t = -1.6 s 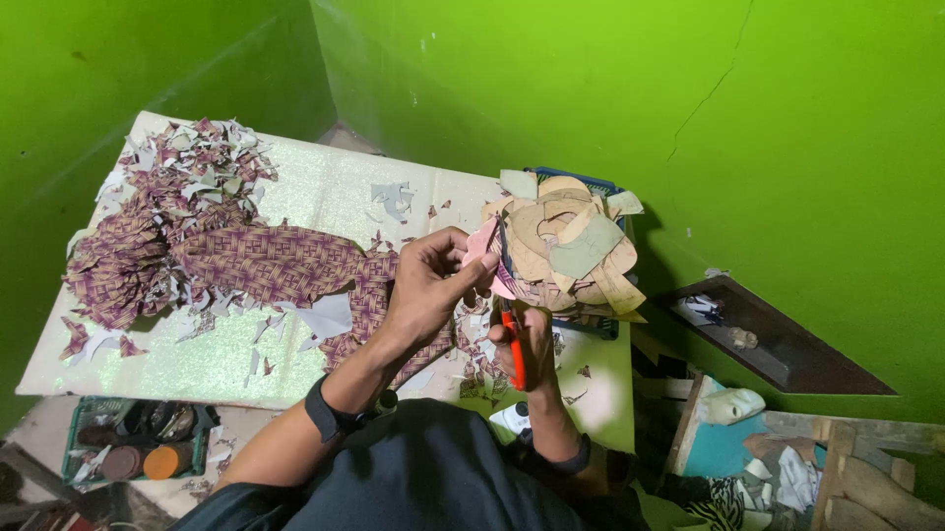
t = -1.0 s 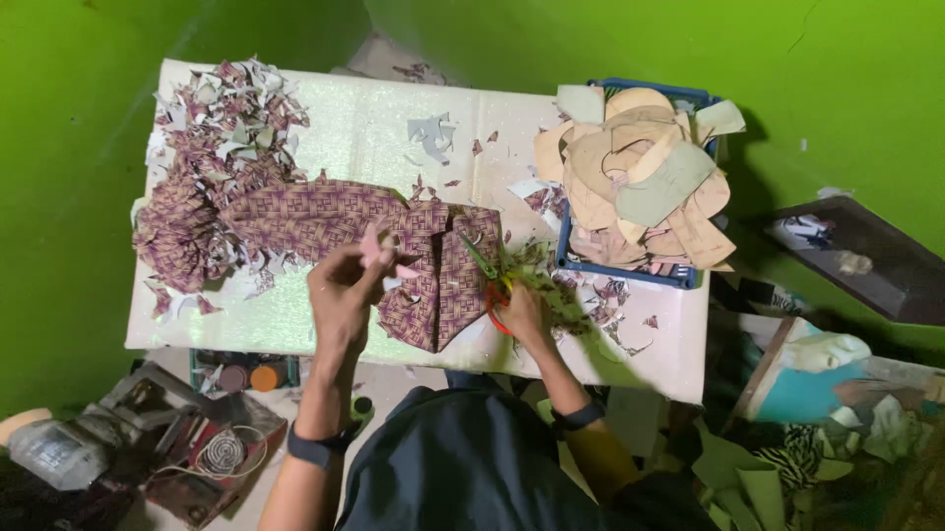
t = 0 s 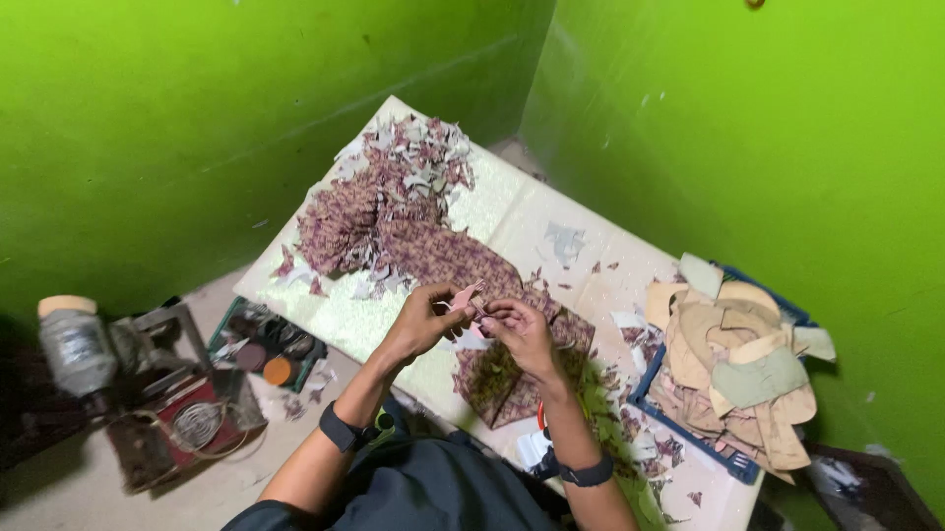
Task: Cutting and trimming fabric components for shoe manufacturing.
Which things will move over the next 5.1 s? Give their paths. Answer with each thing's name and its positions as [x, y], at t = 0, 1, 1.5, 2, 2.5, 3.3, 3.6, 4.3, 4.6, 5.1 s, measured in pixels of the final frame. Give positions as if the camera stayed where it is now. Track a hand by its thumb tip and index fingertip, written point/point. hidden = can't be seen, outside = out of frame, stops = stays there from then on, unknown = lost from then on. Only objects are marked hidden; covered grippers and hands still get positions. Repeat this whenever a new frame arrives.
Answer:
scissors with red and yellow handles: [543, 419] [543, 419] [543, 419] [543, 419] [543, 419] [597, 390] [598, 398] [635, 399] [650, 394] [655, 392]
pink scalloped paper template: [465, 298] [305, 189] [360, 215] [417, 242] [492, 311] [556, 357] [560, 357] [588, 393] [594, 390] [596, 394]
large purple woven-pattern fabric: [490, 295] [490, 295] [490, 295] [490, 295] [490, 295] [490, 295] [490, 295] [490, 295] [490, 295] [512, 292]
small purple patterned fabric cutout: [481, 310] [368, 184] hidden hidden hidden hidden hidden hidden hidden hidden
left hand: [472, 311]/[471, 307] [311, 193]/[315, 191] [334, 182]/[331, 176] [409, 235]/[407, 237] [490, 305]/[489, 307] [549, 354]/[544, 352] [555, 351]/[550, 352] [579, 384]/[572, 381] [548, 330]/[541, 334] [532, 279]/[542, 284]
right hand: [487, 323]/[487, 307] [364, 178]/[365, 175] [347, 189]/[355, 184] [438, 252]/[443, 248] [556, 364]/[560, 362] [593, 417]/[610, 407] [593, 422]/[614, 418] [596, 400]/[609, 403] [606, 403]/[621, 404] [608, 402]/[627, 405]

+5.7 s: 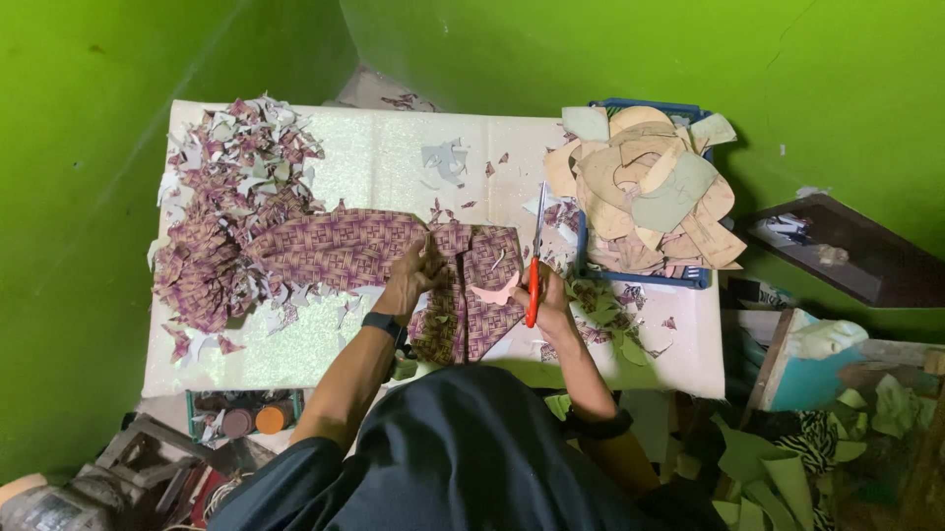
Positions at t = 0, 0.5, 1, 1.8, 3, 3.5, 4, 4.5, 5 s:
scissors with red and yellow handles: [534, 258] [546, 237] [585, 218] [586, 252] [550, 238] [547, 242] [594, 224] [590, 222] [583, 226]
pink scalloped paper template: [496, 294] [500, 274] [521, 266] [504, 281] [496, 267] [486, 244] [482, 242] [491, 251] [491, 255]
large purple woven-pattern fabric: [399, 254] [418, 239] [432, 215] [449, 248] [453, 242] stops
left hand: [420, 241]/[429, 244] [426, 223]/[432, 220] [436, 213]/[446, 205] [472, 249]/[486, 268] [431, 226]/[472, 231] [473, 248]/[475, 237] [471, 248]/[463, 243] [464, 265]/[461, 265] [478, 277]/[460, 263]
right hand: [511, 292]/[525, 283] [516, 272]/[521, 255] [542, 269]/[544, 249] [528, 286]/[549, 280] [516, 269]/[534, 264] [516, 264]/[525, 260] [513, 249]/[547, 236] stops

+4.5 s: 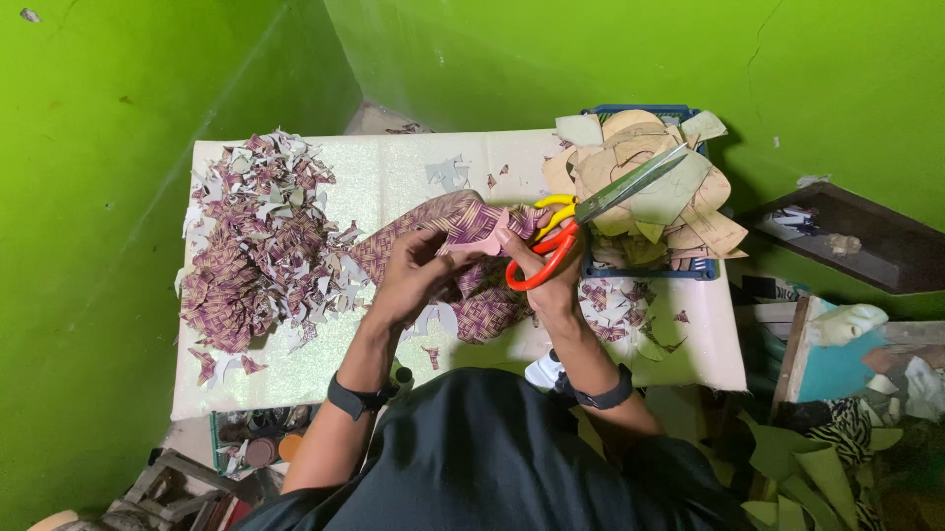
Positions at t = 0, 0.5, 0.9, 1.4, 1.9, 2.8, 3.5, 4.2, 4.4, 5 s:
scissors with red and yellow handles: [579, 214] [572, 218] [569, 221] [567, 226] [557, 242] [507, 293] [497, 280] [498, 288] stops
pink scalloped paper template: [486, 240] [486, 244] [487, 245] [487, 243] [467, 215] [455, 212] [462, 212] [455, 212] [459, 216] [461, 221]
large purple woven-pattern fabric: [455, 248] [454, 247] [453, 248] [453, 248] [444, 246] [434, 244] stops
left hand: [461, 254]/[459, 256] [475, 266]/[458, 255] [476, 259]/[465, 252] [470, 258]/[463, 242] [452, 232]/[434, 218] [439, 229]/[418, 211] [449, 235]/[426, 225] [440, 231]/[420, 216] [444, 238]/[424, 228] [443, 241]/[427, 223]
right hand: [502, 234]/[539, 222] [501, 238]/[540, 226] [501, 240]/[538, 229] [498, 242]/[534, 235] [519, 257]/[530, 255] [511, 313]/[496, 314] [510, 304]/[488, 315] [491, 306]/[498, 324] [503, 310]/[498, 326] [505, 311]/[503, 327]

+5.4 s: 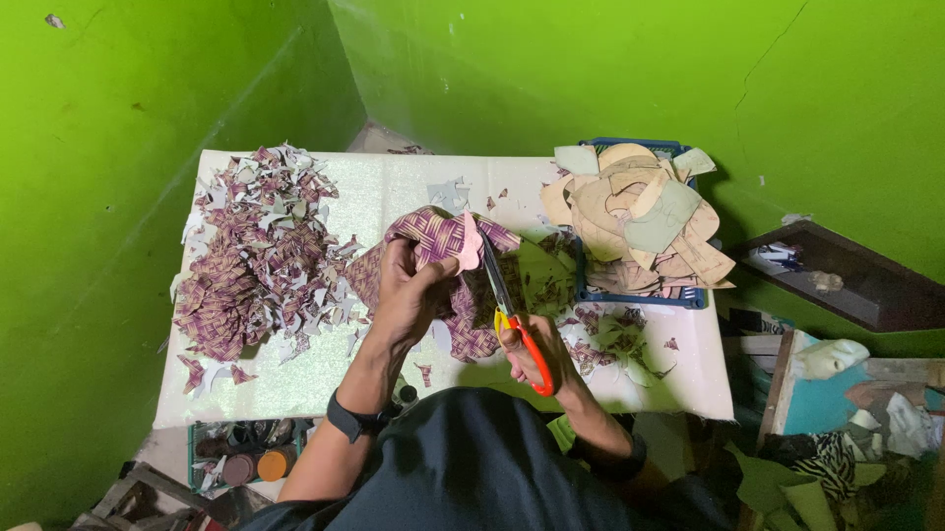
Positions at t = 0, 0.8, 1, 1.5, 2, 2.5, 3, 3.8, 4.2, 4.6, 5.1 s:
scissors with red and yellow handles: [506, 311] [513, 314] [515, 312] [515, 314] [514, 313] [516, 318] [513, 319] [518, 319] [517, 319] [521, 322] [543, 334]
pink scalloped paper template: [470, 246] [484, 259] [486, 260] [483, 265] [480, 265] [480, 273] [476, 270] [483, 273] [480, 275] [468, 278] [468, 315]
large purple woven-pattern fabric: [437, 265] [446, 267] [448, 267] [448, 269] [446, 269] [446, 272] [443, 269] [450, 270] [451, 269] [453, 271] [457, 289]
left hand: [449, 260]/[438, 233] [461, 273]/[439, 266] [467, 275]/[451, 270] [462, 278]/[451, 257] [460, 279]/[448, 267] [459, 288]/[442, 266] [451, 284]/[445, 247] [460, 289]/[451, 253] [458, 289]/[447, 254] [442, 290]/[439, 246] [438, 314]/[457, 263]
right hand: [507, 336]/[507, 347] [523, 340]/[507, 349] [526, 339]/[506, 347] [524, 344]/[509, 351] [530, 348]/[509, 353] [535, 360]/[510, 354] [537, 358]/[518, 365] [534, 356]/[509, 352] [539, 362]/[517, 356] [537, 362]/[528, 362] [576, 372]/[552, 358]

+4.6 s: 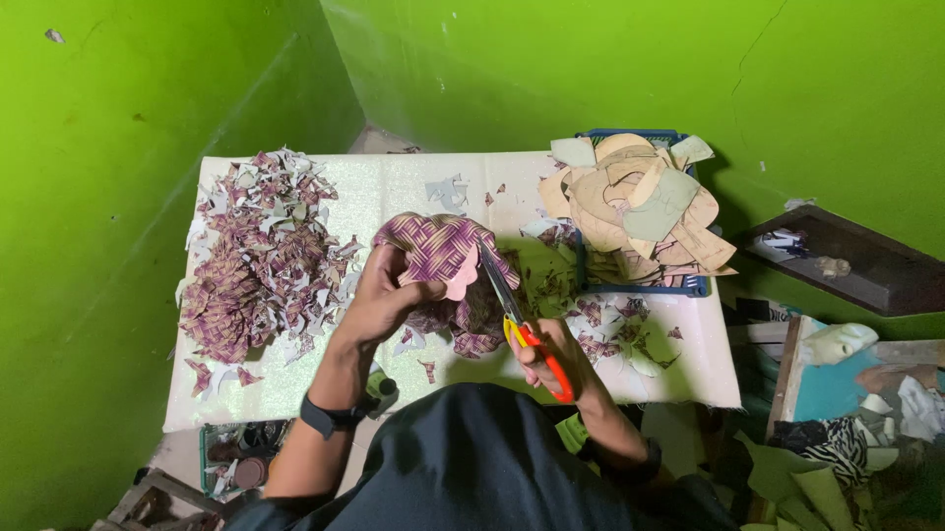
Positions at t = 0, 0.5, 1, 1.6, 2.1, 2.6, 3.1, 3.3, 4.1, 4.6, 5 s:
scissors with red and yellow handles: [517, 319] [538, 329] [553, 334] [554, 335] [561, 334] [564, 327] [559, 325] [560, 334] [495, 364] [456, 368] [424, 367]
pink scalloped paper template: [462, 276] [463, 312] [462, 323] [462, 343] [462, 352] [470, 350] [474, 347] [474, 355] [419, 372] [359, 380] [333, 379]
large purple woven-pattern fabric: [447, 268] [452, 286] [457, 287] [465, 303] [467, 308] [469, 302] [470, 296] [469, 303] [433, 313] [382, 321] [360, 318]
left hand: [437, 288]/[433, 244] [433, 312]/[451, 261] [430, 315]/[451, 281] [435, 331]/[471, 303] [439, 338]/[474, 315] [437, 337]/[477, 300] [442, 336]/[472, 306] [440, 346]/[471, 320] [385, 360]/[401, 316] [328, 371]/[370, 330] [303, 373]/[361, 327]
right hand: [533, 357]/[525, 359] [572, 366]/[549, 354] [589, 372]/[576, 358] [595, 387]/[562, 330] [614, 387]/[568, 326] [611, 381]/[564, 310] [606, 386]/[560, 307] [602, 393]/[575, 325] [529, 435]/[505, 350] [472, 447]/[491, 374] [427, 445]/[448, 367]

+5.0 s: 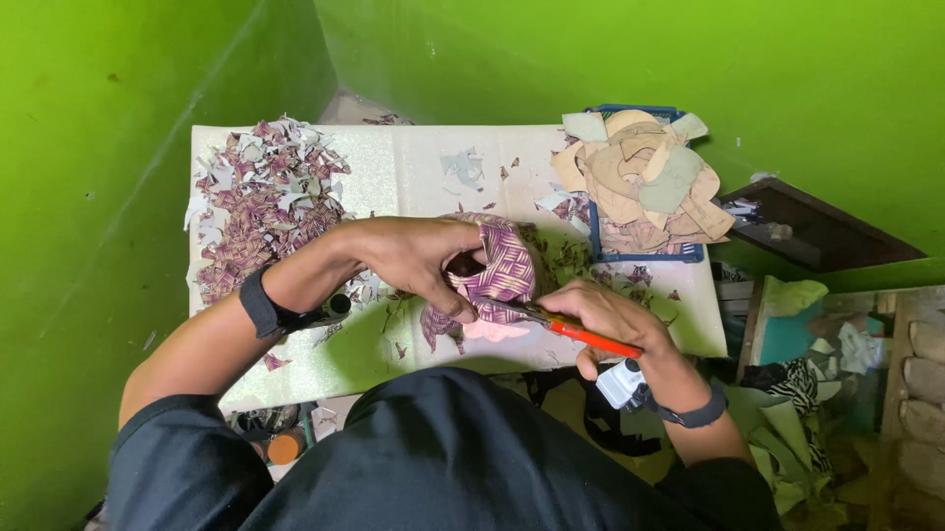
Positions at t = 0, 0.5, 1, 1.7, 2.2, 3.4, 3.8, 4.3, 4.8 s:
scissors with red and yellow handles: [548, 320] [540, 316] [536, 311] [532, 269] [518, 244] [475, 259] [471, 260] [455, 261] [465, 254]
pink scalloped paper template: [493, 330] [494, 326] [501, 321] [501, 278] [467, 269] [392, 297] [399, 289] [401, 276] [407, 275]
large purple woven-pattern fabric: [496, 274] [492, 272] [491, 268] [477, 288] [447, 278] stops
small purple patterned fabric cutout: hidden hidden hidden [483, 262] [444, 263] [411, 269] [397, 264] [387, 296] [389, 297]
left hand: [465, 326]/[511, 280] [462, 321]/[509, 272] [470, 318]/[512, 265] [479, 282]/[511, 200] [446, 276]/[438, 200] [397, 277]/[403, 280] [399, 273]/[401, 280] [399, 268]/[401, 278] [400, 269]/[406, 267]
right hand: [580, 386]/[559, 321] [570, 377]/[531, 300] [571, 376]/[552, 319] [525, 301]/[530, 297] [473, 296]/[469, 256] [419, 287]/[449, 280] [418, 268]/[447, 265] [413, 275]/[438, 265] [423, 268]/[445, 263]

